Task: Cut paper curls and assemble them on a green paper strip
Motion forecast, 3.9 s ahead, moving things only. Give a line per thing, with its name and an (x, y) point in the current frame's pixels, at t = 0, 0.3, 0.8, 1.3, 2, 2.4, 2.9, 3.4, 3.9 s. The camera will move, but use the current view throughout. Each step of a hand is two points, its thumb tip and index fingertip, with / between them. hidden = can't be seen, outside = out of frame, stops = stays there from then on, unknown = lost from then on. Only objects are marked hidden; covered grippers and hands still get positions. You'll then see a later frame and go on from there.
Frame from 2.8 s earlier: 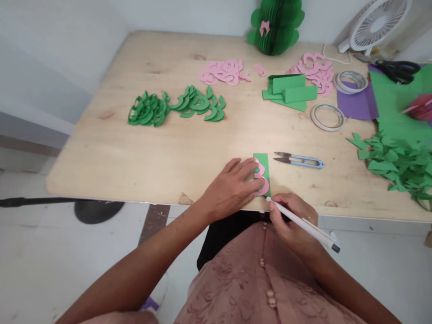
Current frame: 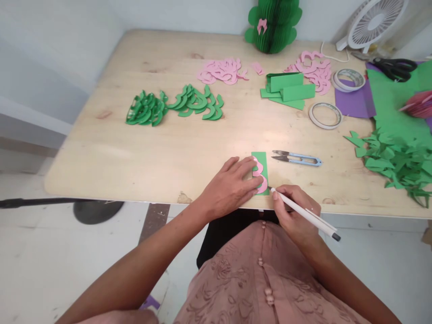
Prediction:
white pen: (305, 213) (306, 214) (306, 216) (306, 217) (304, 219) (303, 219) (312, 212) (293, 225) (289, 228)
right hand: (276, 194)/(276, 195) (277, 195)/(276, 196) (277, 197)/(276, 198) (276, 197)/(275, 199) (274, 199)/(273, 201) (272, 200)/(272, 202) (277, 197)/(277, 197) (274, 200)/(267, 186) (272, 201)/(267, 187)

